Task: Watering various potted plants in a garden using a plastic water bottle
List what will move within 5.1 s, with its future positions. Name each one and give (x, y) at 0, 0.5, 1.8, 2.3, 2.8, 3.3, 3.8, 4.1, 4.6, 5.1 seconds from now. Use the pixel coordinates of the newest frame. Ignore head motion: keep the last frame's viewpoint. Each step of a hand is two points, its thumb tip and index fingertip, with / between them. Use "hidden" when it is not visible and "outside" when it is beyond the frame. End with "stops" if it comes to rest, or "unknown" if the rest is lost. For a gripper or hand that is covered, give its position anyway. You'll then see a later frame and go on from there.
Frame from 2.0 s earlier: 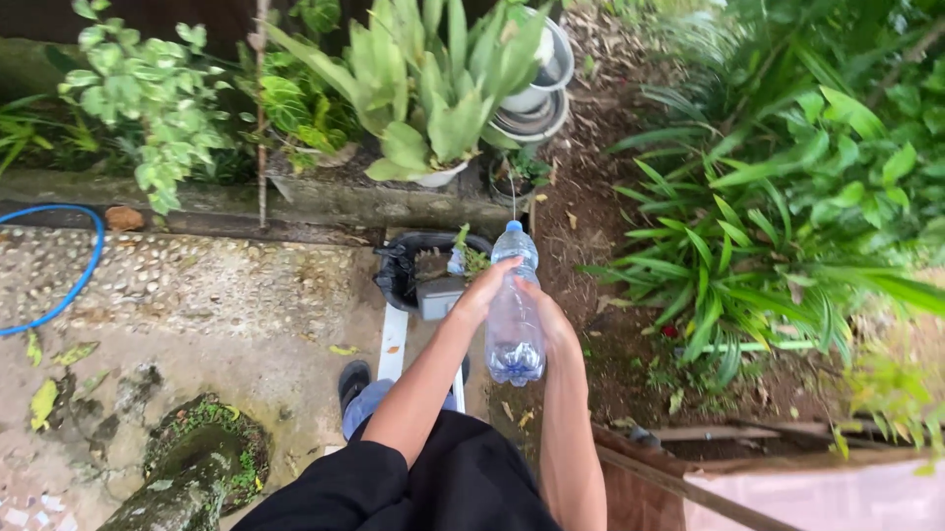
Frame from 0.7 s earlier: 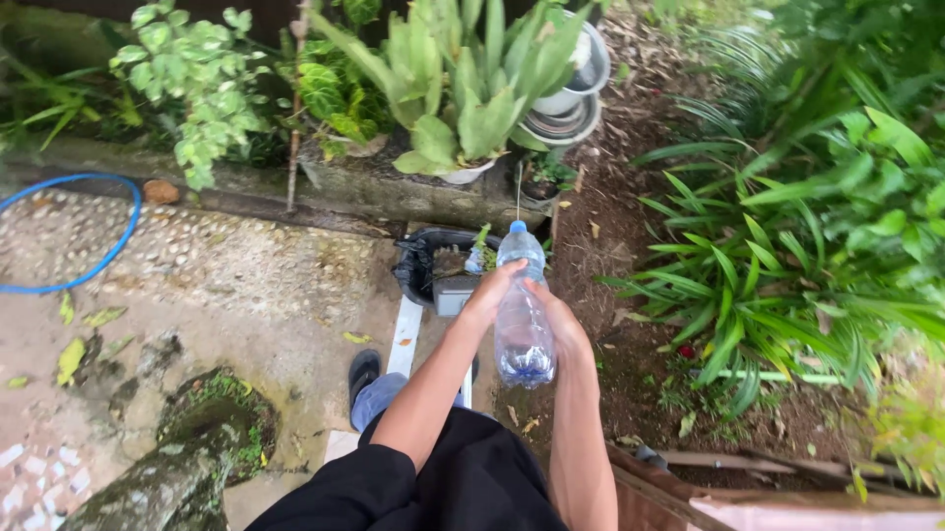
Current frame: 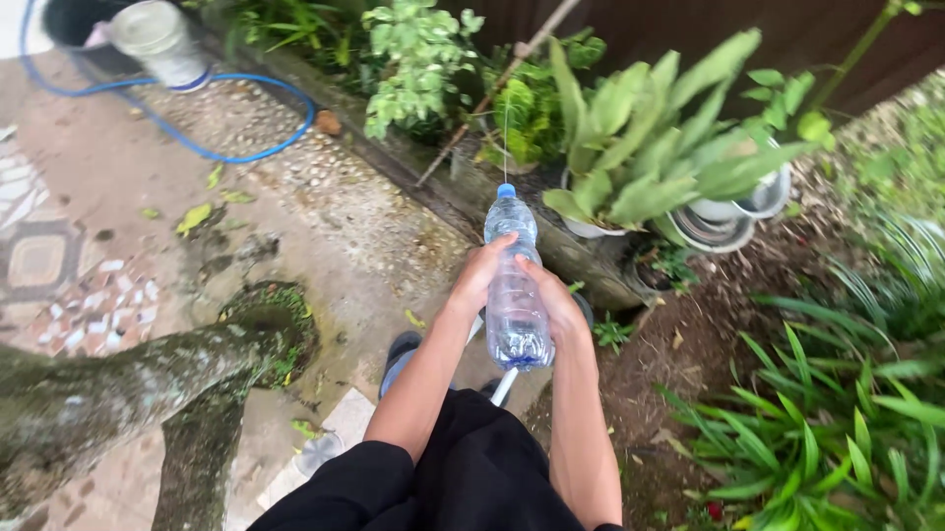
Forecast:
clear plastic water bottle with blue cap: (514, 280) (439, 225) (389, 109) (404, 121) (385, 98) (334, 52) (292, 38) (272, 34) (269, 41) (264, 37)
left hand: (533, 234)/(523, 253) (439, 179)/(439, 196) (383, 55)/(374, 70) (387, 69)/(399, 86) (369, 50)/(382, 67) outside/(327, 17) outside/(297, 13) outside/(280, 8) outside/(277, 18) outside/(276, 18)
right hand: (513, 256)/(511, 269) (433, 197)/(437, 216) (396, 107)/(396, 121) (376, 76)/(388, 109) (359, 51)/(375, 90) (309, 11)/(327, 48) outside/(281, 26) outside/(259, 21) outside/(256, 30) outside/(245, 23)

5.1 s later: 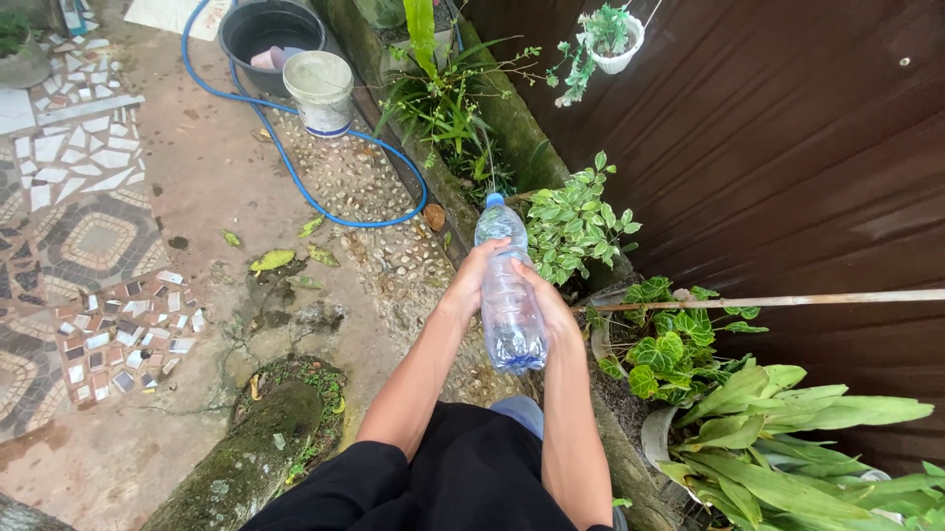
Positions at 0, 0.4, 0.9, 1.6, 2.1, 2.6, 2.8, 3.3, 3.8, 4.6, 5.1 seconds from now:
clear plastic water bottle with blue cap: (508, 285) (510, 289) (517, 286) (535, 276) (574, 289) (552, 288) (525, 257) (452, 191) (421, 172) (425, 176) (436, 181)
left hand: (514, 239)/(515, 249) (514, 243)/(515, 253) (523, 242)/(524, 254) (566, 242)/(554, 252) (606, 247)/(589, 262) (568, 243)/(559, 258) (542, 213)/(533, 230) (468, 144)/(464, 164) (430, 124)/(433, 142) (430, 125)/(431, 143) (443, 131)/(441, 149)
right hand: (507, 250)/(499, 269) (508, 254)/(499, 272) (524, 253)/(515, 267) (544, 257)/(527, 268) (573, 266)/(563, 282) (548, 259)/(539, 272) (520, 233)/(514, 248) (448, 164)/(445, 182) (417, 150)/(423, 176) (424, 155)/(422, 174) (434, 161)/(431, 178)

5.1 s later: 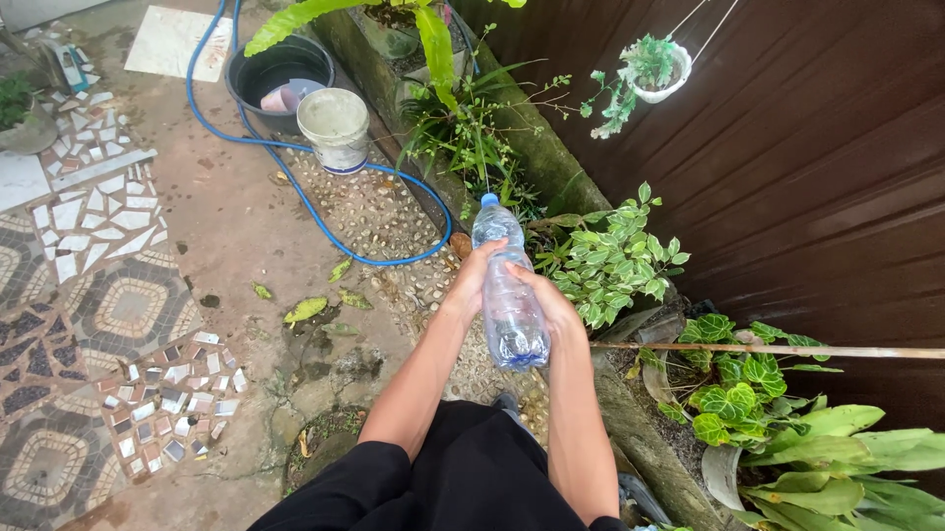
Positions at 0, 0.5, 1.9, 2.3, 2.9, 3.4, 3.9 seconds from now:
clear plastic water bottle with blue cap: (508, 285) (512, 289) (531, 269) (539, 250) (527, 286) (511, 286) (511, 285)
left hand: (517, 240)/(514, 253) (523, 244)/(518, 257) (553, 241)/(545, 239) (573, 233)/(560, 222) (545, 232)/(540, 248) (528, 232)/(520, 252) (515, 235)/(521, 251)
right hand: (503, 262)/(495, 270) (508, 268)/(499, 273) (509, 275)/(525, 253) (511, 278)/(534, 232) (508, 254)/(523, 266) (500, 258)/(512, 269) (508, 265)/(502, 268)

